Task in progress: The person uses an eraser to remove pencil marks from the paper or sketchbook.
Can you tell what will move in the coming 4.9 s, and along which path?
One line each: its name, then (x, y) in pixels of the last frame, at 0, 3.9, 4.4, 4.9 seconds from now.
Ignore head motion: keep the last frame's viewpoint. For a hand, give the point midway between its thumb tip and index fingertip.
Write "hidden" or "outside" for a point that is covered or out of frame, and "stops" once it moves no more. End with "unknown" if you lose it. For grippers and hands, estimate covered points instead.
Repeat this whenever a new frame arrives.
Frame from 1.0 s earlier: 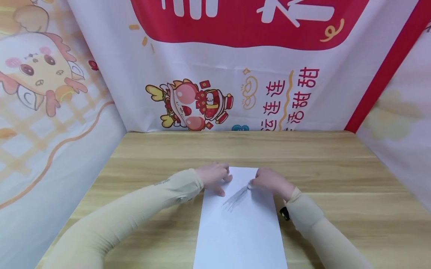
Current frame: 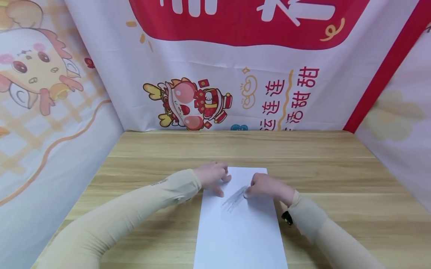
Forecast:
small white eraser: (247, 195) (246, 196) (246, 185) (247, 185)

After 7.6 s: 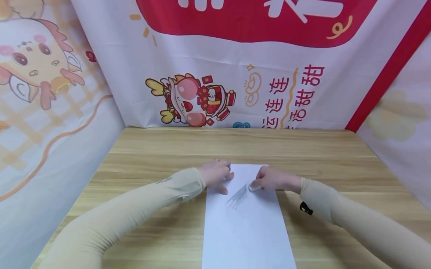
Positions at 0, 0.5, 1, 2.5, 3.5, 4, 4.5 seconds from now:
small white eraser: hidden (252, 184) hidden (249, 180) (245, 185) (246, 193) (245, 186)
left hand: (226, 186) (226, 186) (227, 185) (220, 193) stops

